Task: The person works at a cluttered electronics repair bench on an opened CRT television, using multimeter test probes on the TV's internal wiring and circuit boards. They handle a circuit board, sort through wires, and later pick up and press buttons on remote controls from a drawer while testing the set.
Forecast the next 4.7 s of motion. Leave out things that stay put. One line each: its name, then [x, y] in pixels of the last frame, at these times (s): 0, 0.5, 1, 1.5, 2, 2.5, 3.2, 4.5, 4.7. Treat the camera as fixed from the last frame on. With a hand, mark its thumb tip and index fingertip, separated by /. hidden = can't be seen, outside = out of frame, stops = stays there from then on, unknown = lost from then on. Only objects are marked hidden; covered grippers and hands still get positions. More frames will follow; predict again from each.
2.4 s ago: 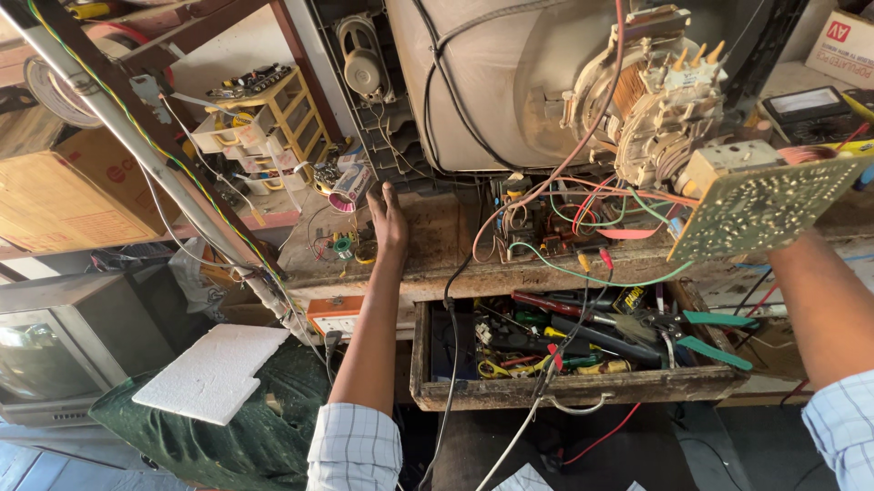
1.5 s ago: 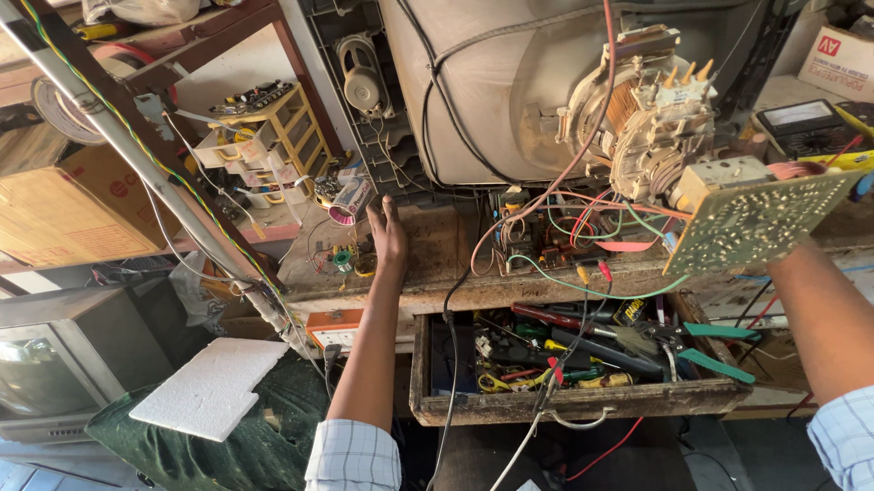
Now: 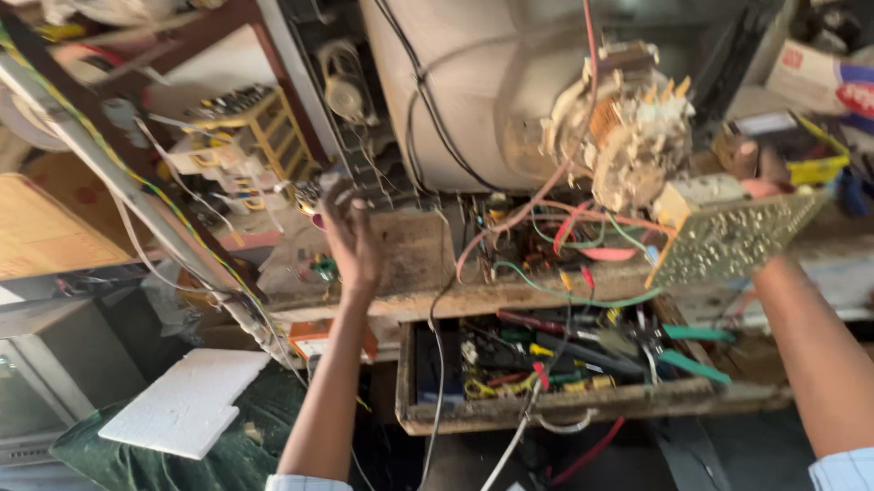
left hand: [357, 199]/[342, 181] [381, 405]/[377, 372] outside [642, 485]/[658, 465] [529, 376]/[525, 352] [550, 356]/[546, 340] [531, 350]/[554, 360] [470, 352]/[486, 340] [473, 351]/[487, 338]
right hand: [741, 142]/[723, 147] [684, 347]/[682, 327] [621, 358]/[613, 344] [609, 359]/[608, 344] [603, 345]/[605, 327] [590, 307]/[597, 282] [582, 315]/[590, 286] [617, 318]/[617, 313] [605, 350]/[593, 336]

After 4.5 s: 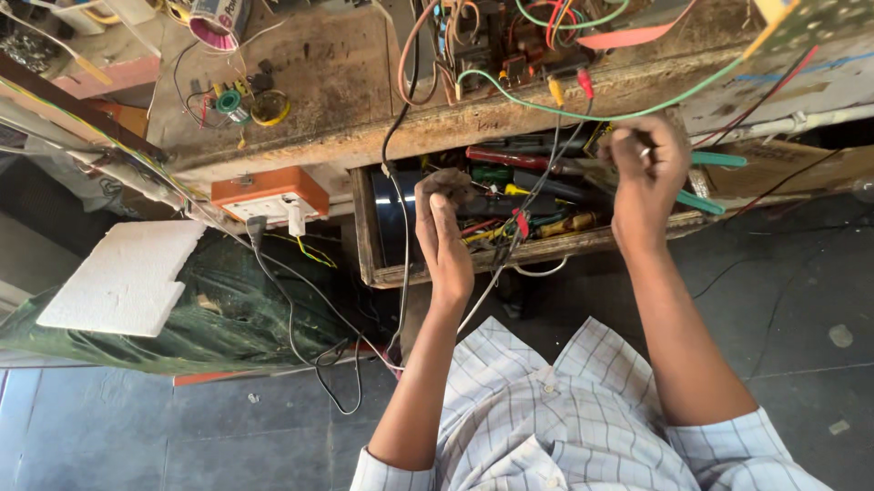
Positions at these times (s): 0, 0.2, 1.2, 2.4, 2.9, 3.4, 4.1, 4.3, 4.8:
black TV remote with rounded back: [560, 190] [560, 190] [578, 183] [527, 198] [544, 209] [509, 191] [390, 223] [353, 221] [352, 240]
left hand: [435, 193]/[454, 176] [438, 191]/[455, 174] [474, 189]/[483, 175] [479, 207]/[485, 188] [508, 222]/[508, 204] [485, 203]/[479, 185] [382, 254]/[365, 242] [354, 254]/[335, 246] [354, 272]/[327, 271]
right hand: [616, 134]/[617, 128] [593, 175]/[582, 160] [600, 184]/[594, 164] [571, 200]/[579, 171] [573, 209]/[583, 166] [592, 192]/[597, 169] [561, 258]/[569, 232] [562, 259]/[569, 233] [580, 322]/[583, 294]

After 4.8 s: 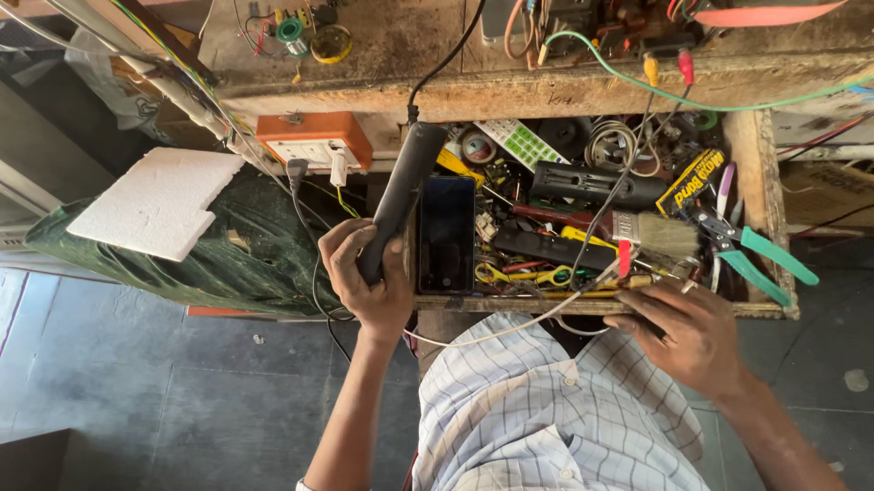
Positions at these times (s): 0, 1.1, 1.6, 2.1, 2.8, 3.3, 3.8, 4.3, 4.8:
black TV remote with rounded back: [399, 200] [404, 185] [408, 184] stops
black remote with empty battery slot: [598, 187] [580, 173] [594, 174] [620, 261] [632, 253] stops
black remote with white label: hidden hidden hidden hidden [681, 134] [700, 191] [705, 190] [706, 190] [699, 203]
white remote with green buttons: [522, 143] [523, 149] [525, 162] [542, 196] stops
left hand: [395, 234]/[369, 228] [398, 234]/[377, 218] stops
right hand: [611, 324]/[620, 296] [569, 189]/[557, 144] [572, 195]/[557, 160] [621, 279]/[600, 226] [634, 176]/[656, 122] [709, 258]/[718, 241] [718, 239]/[730, 212] [708, 236]/[716, 208] [702, 234]/[710, 217]

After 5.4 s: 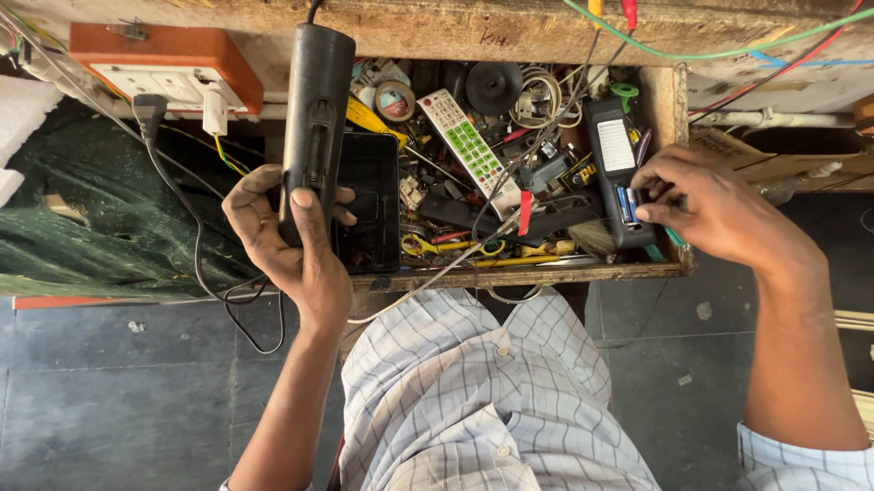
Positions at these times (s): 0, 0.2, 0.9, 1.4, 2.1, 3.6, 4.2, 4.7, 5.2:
black TV remote with rounded back: [314, 134] [314, 133] [311, 135] [313, 134] [316, 133] [332, 136] stops
black remote with white label: [619, 169] [618, 169] [619, 181] [617, 182] [615, 181] [610, 175] [600, 176] [596, 167] [588, 162]
small blue battery: [632, 205] [632, 204] [633, 222] [631, 222] [626, 225] hidden hidden hidden hidden
left hand: [301, 192]/[273, 175] [303, 192]/[274, 175] [302, 195]/[278, 181] [302, 193]/[278, 182] [304, 192]/[279, 180] [314, 177]/[297, 152] [314, 182]/[302, 163] [314, 182]/[301, 159] [307, 187]/[292, 163]
right hand: [640, 218]/[642, 188] [636, 216]/[637, 188] [646, 211]/[634, 194] [631, 216]/[635, 199] [625, 221]/[627, 198] [630, 228]/[615, 212] [625, 233]/[600, 210] [618, 222]/[579, 192] [607, 220]/[587, 188]

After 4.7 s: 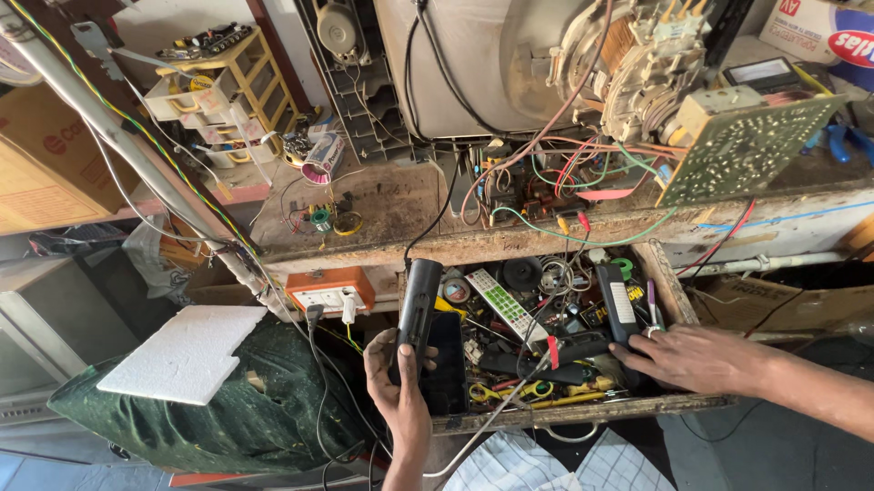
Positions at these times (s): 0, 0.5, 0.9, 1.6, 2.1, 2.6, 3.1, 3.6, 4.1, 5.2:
black TV remote with rounded back: [415, 318] [413, 316] [489, 344] [643, 327] [625, 312] [631, 330] [632, 336] [632, 317] [624, 326] [406, 230]
black remote with white label: [623, 319] [616, 315] [611, 311] [605, 297] stops
small blue battery: hidden hidden hidden hidden hidden [649, 346] [630, 349] [626, 325] [627, 331] hidden
small blue battery: hidden hidden hidden hidden hidden [705, 361] [677, 374] [647, 387] hidden hidden
left hand: [405, 346]/[396, 333] [400, 349]/[391, 336] [530, 406]/[513, 369] [640, 358]/[621, 317] [634, 328]/[636, 327] [609, 318]/[651, 356] [612, 321]/[649, 366] [607, 316]/[639, 358] [597, 313]/[639, 338] [410, 237]/[397, 208]
right hand: [663, 364]/[617, 342] [652, 364]/[625, 338] [668, 371]/[637, 352] [681, 376]/[665, 368] [663, 364]/[658, 350] [665, 342]/[673, 339] [650, 365]/[630, 330] [607, 369]/[636, 366] [614, 400]/[613, 366] [640, 358]/[644, 354]

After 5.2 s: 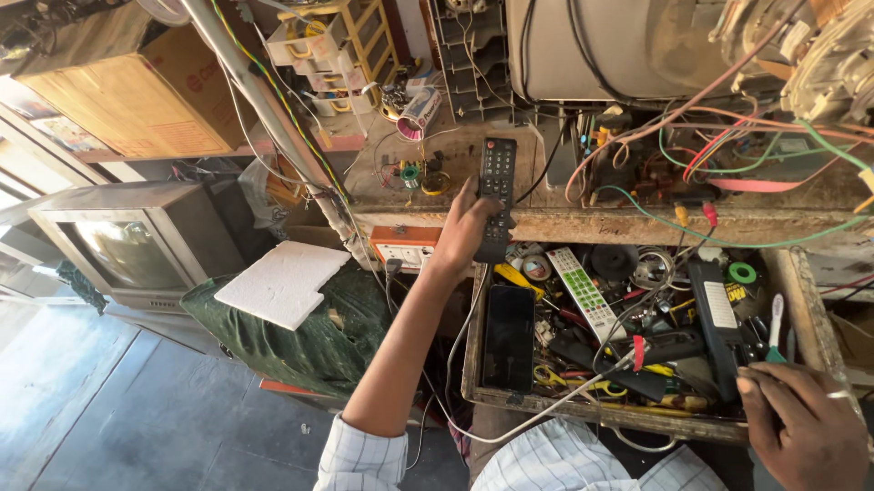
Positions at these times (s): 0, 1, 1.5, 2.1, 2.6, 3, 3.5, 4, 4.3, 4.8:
black TV remote with rounded back: [494, 199] [533, 159] [526, 168] [512, 169] [516, 174] [515, 174] [503, 174] [510, 183] stops
left hand: [497, 207]/[487, 175] [544, 144]/[535, 150] [528, 155]/[533, 156] [518, 163]/[521, 152] [529, 171]/[522, 165] [526, 173]/[520, 163] [519, 169]/[512, 153] [529, 166]/[523, 162] [536, 161]/[526, 164] [538, 159]/[524, 160]
right hand: [745, 382]/[751, 378] [734, 383]/[747, 385] [729, 383]/[744, 388] stops

